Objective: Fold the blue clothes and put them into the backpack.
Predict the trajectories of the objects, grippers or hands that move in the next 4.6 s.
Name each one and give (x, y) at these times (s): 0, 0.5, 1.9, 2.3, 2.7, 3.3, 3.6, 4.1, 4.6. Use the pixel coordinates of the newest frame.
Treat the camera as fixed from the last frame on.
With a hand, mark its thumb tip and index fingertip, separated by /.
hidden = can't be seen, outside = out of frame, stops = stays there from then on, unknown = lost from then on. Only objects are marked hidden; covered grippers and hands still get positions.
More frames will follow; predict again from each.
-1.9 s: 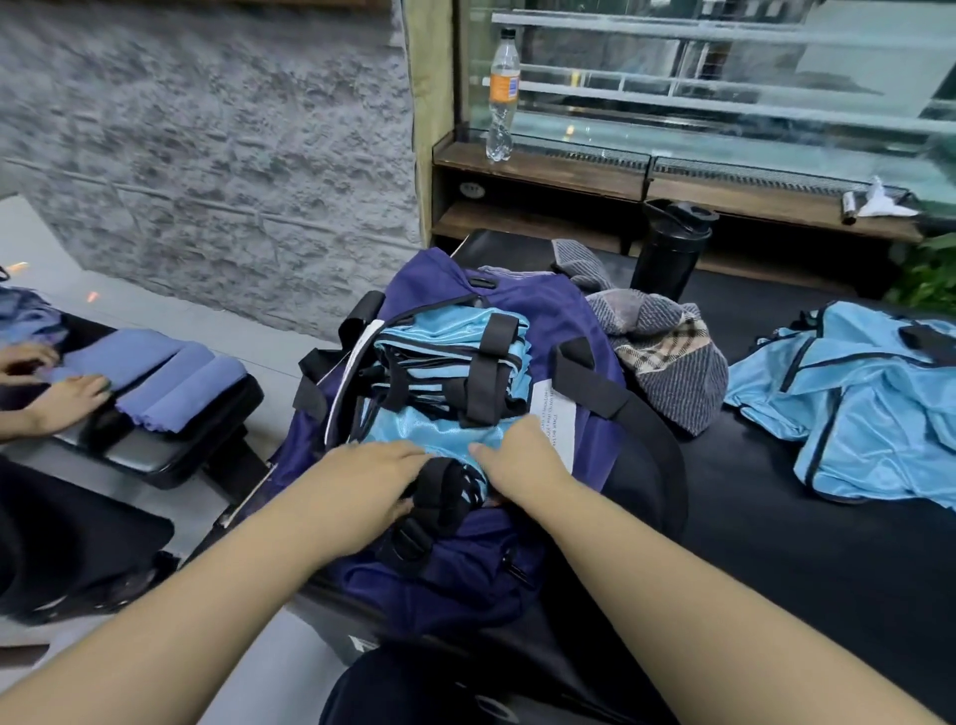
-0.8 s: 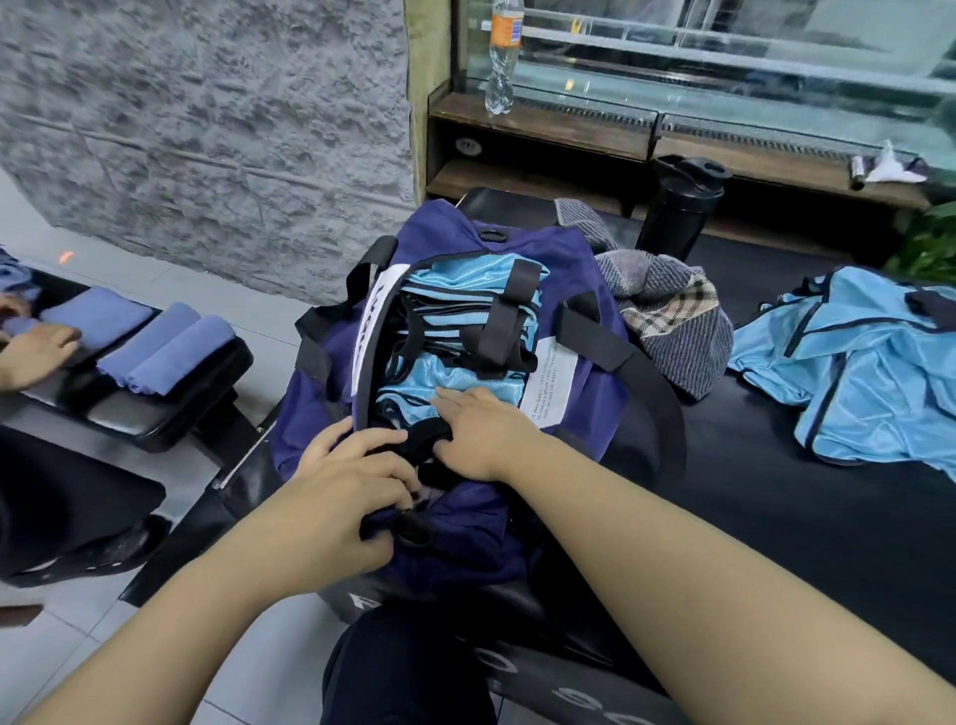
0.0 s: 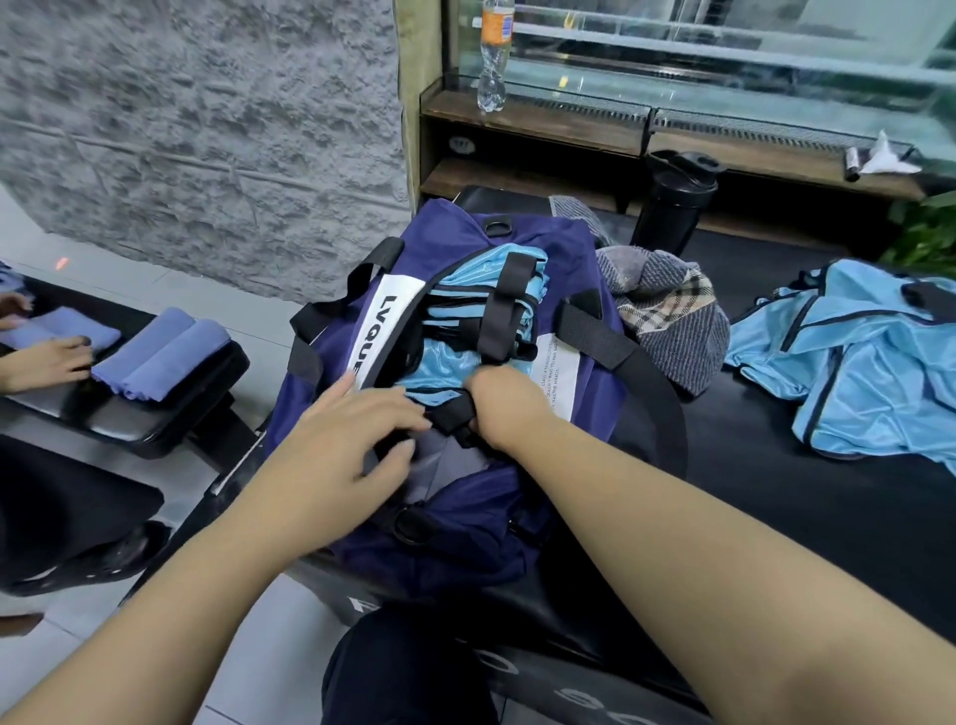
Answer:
folded light blue vest: (444, 386) (442, 406) stops
purple duffel backpack: (445, 392) (445, 392) (449, 393) (443, 388) (438, 387) (422, 380) stops
stack of blue vests with black straps: (482, 302) (482, 302) (496, 296) stops
left hand: (404, 444)/(428, 428) (471, 438)/(474, 409) (513, 282)/(426, 296) (513, 273)/(451, 293) (539, 303)/(468, 307) (756, 512)/(758, 436) (713, 487)/(713, 429) (711, 500)/(712, 453) (715, 502)/(714, 458)
right hand: (479, 411)/(476, 399) (475, 431)/(474, 405) (527, 444)/(508, 415) (524, 425)/(514, 408) (575, 380)/(571, 338) (835, 488)/(851, 435) (909, 474)/outside (890, 431)/(900, 423) (935, 443)/outside

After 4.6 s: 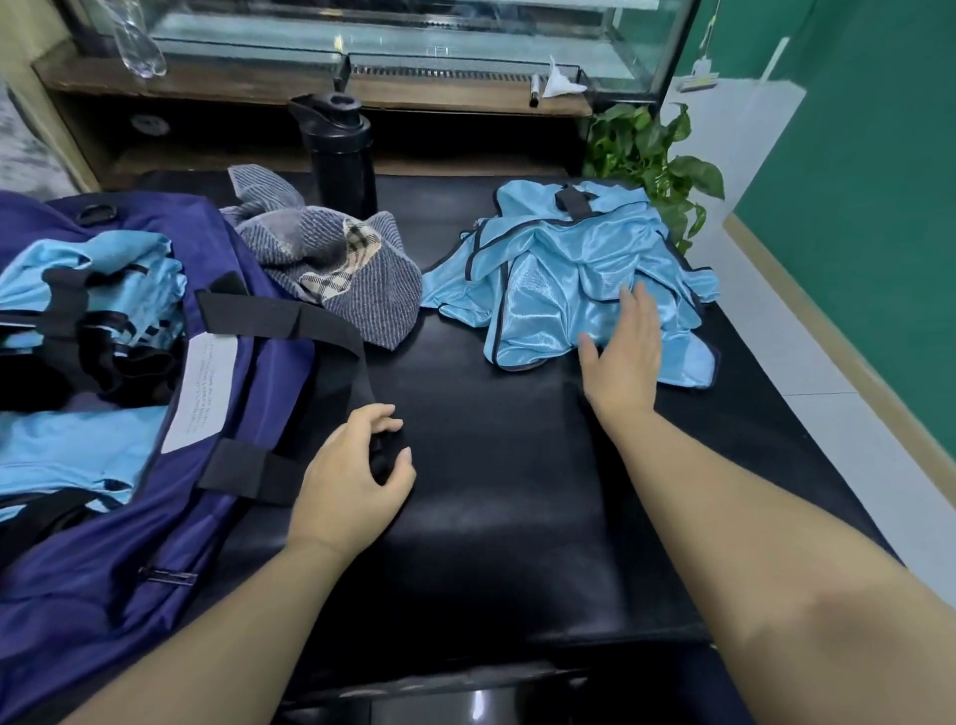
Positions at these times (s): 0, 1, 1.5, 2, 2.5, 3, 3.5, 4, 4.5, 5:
light blue vest with black trim: (575, 280) (567, 351) (529, 490) (484, 513) (479, 555) (484, 638) (376, 702) (369, 713) (368, 679) (358, 721)
left hand: (404, 455)/(394, 411) (430, 465)/(414, 405) (451, 535)/(463, 551) (255, 414)/(289, 398) (257, 354)/(203, 216) (466, 535)/(513, 365) (274, 378)/(176, 281) (304, 577)/(236, 478) (223, 368)/(163, 465) unknown
right hand: (587, 331)/(632, 284) (541, 465)/(526, 459) (503, 537)/(486, 568) (600, 544)/(619, 540) (601, 391)/(584, 420) (522, 361)/(538, 246) (216, 566)/(308, 398) (373, 426)/(316, 457) (396, 473)/(416, 400) (456, 393)/(438, 407)

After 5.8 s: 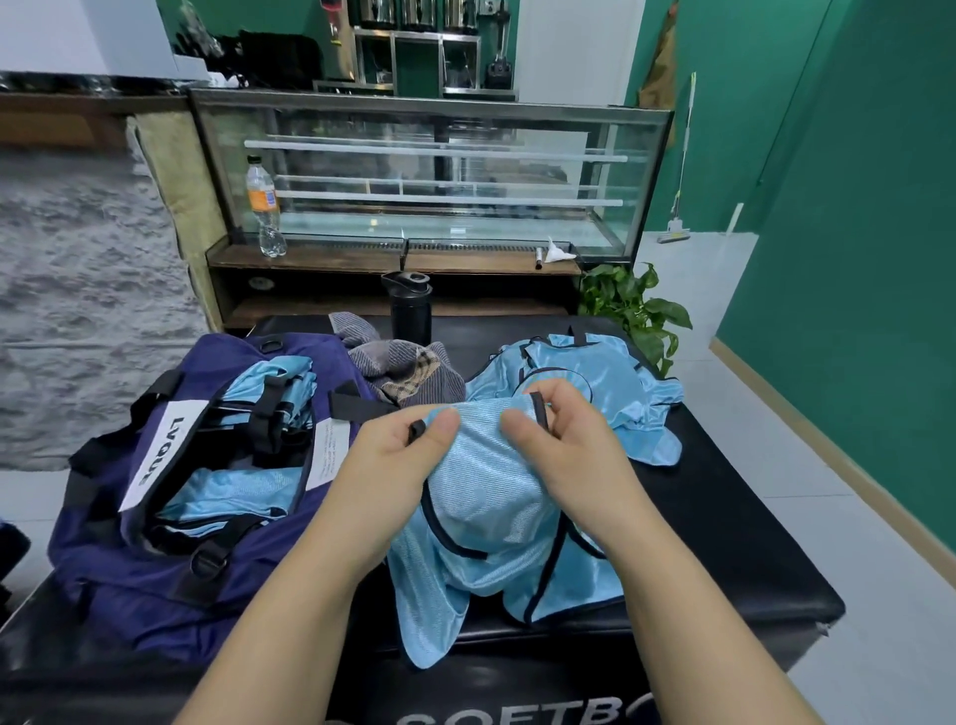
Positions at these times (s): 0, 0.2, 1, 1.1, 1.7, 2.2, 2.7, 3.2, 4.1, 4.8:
light blue vest with black trim: (485, 520) (487, 527) (545, 516) (550, 517) (545, 521) (529, 532) (478, 522) (465, 532) (497, 539) (480, 535)
left hand: (466, 403)/(494, 415) (447, 389)/(473, 415) (544, 474)/(561, 475) (559, 479)/(574, 476) (584, 500)/(567, 508) (536, 491)/(514, 469) (498, 459)/(458, 433) (450, 445)/(457, 434) (445, 409)/(475, 418) (457, 417)/(478, 405)
right hand: (494, 412)/(502, 415) (494, 461)/(500, 466) (602, 506)/(601, 501) (634, 534)/(622, 518) (631, 546)/(661, 548) (542, 431)/(532, 386) (495, 424)/(512, 392) (521, 449)/(516, 432) (544, 410)/(553, 424) (501, 426)/(520, 439)

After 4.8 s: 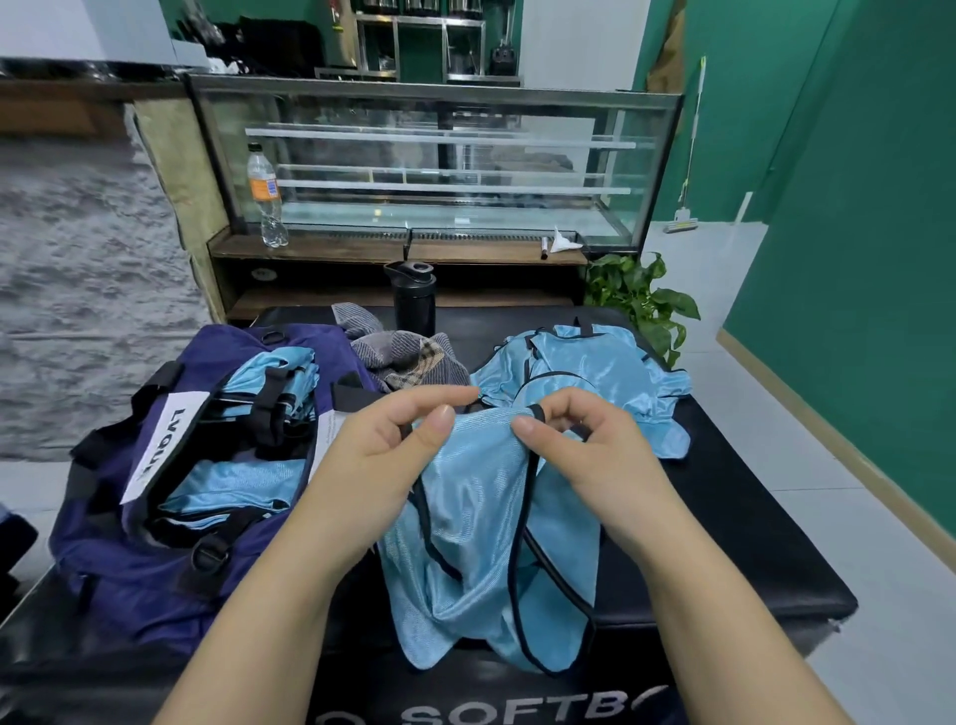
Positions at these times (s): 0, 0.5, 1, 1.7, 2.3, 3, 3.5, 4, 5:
light blue vest with black trim: (485, 531) (515, 544) (495, 552) (495, 550) (526, 536) (577, 206) (657, 102) (550, 193) (571, 396)
left hand: (461, 409)/(484, 397) (541, 546)/(553, 497) (508, 460)/(512, 467) (523, 485)/(498, 480) (546, 427)/(531, 441) unknown
right hand: (507, 419)/(527, 432) (594, 361)/(599, 407) (514, 440)/(505, 427) (532, 440)/(516, 443) (612, 360)/(602, 354) outside unknown

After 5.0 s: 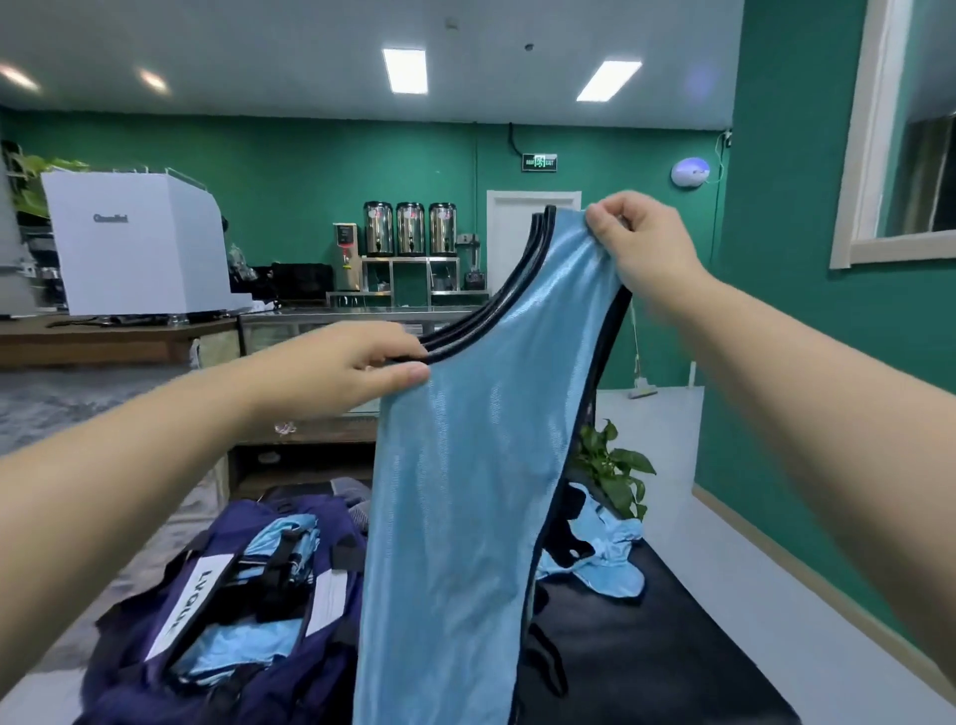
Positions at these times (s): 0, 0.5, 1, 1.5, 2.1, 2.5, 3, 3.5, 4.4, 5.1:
light blue vest with black trim: (471, 501) (471, 523) (517, 569) (504, 565) (498, 609) (497, 633) (504, 670) (505, 663) (508, 669) (510, 645)
left hand: (440, 364)/(429, 385) (417, 360)/(426, 359) (462, 526)/(464, 505) (443, 533)/(456, 529) (447, 583)/(458, 569) (441, 594)/(454, 581) (444, 591)/(457, 576) (444, 592)/(457, 575) (446, 589)/(450, 579) (462, 531)/(467, 530)
right hand: (588, 204)/(582, 221) (586, 198)/(585, 223) (539, 379)/(547, 393) (528, 424)/(531, 432) (522, 483)/(527, 491) (512, 546)/(511, 545) (566, 580)/(563, 576) (558, 654)/(577, 644) (532, 581)/(546, 580) (547, 557)/(559, 553)

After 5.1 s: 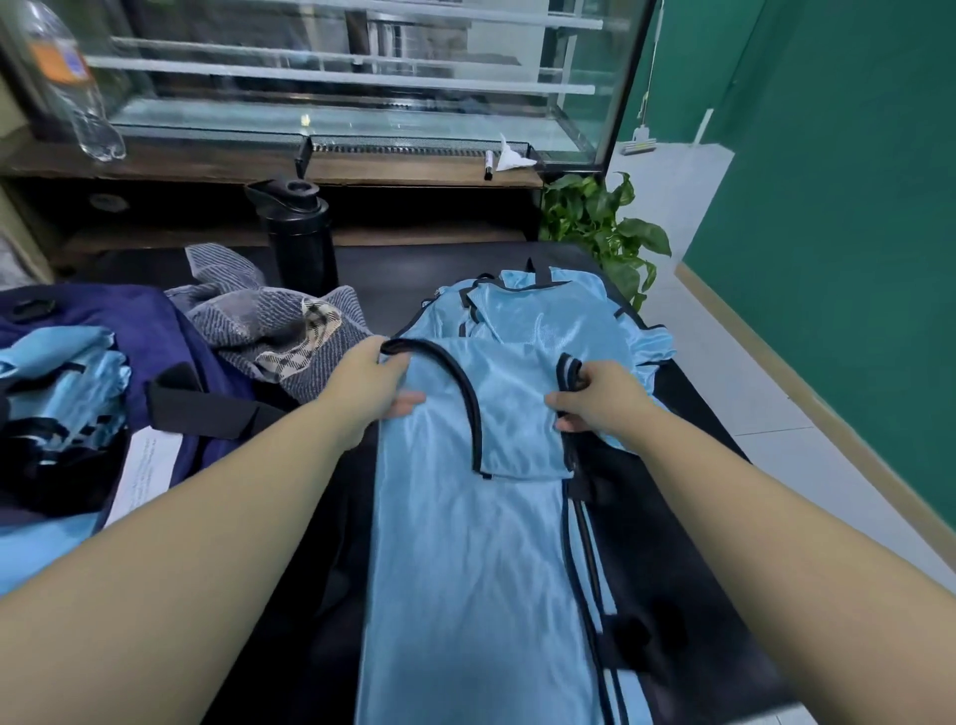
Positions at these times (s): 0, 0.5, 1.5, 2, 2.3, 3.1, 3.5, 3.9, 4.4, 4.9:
light blue vest with black trim: (478, 531) (498, 630) (501, 633) (499, 624) (497, 616) (496, 619) (495, 621) (499, 554) (527, 664) (519, 643)
left hand: (402, 355)/(410, 354) (381, 572)/(390, 555) (515, 601)/(527, 536) (453, 481)/(456, 457) (435, 484)/(425, 461) (436, 483)/(424, 460) (426, 470)/(408, 465) (406, 417)/(386, 426) outside (437, 570)/(435, 548)
right hand: (546, 398)/(567, 396) (609, 551)/(569, 511) (533, 446)/(524, 431) (560, 477)/(551, 458) (589, 495)/(584, 469) (548, 455)/(538, 440) (559, 486)/(561, 471) (581, 410)/(573, 395) (689, 673)/(667, 650) outside/(549, 706)

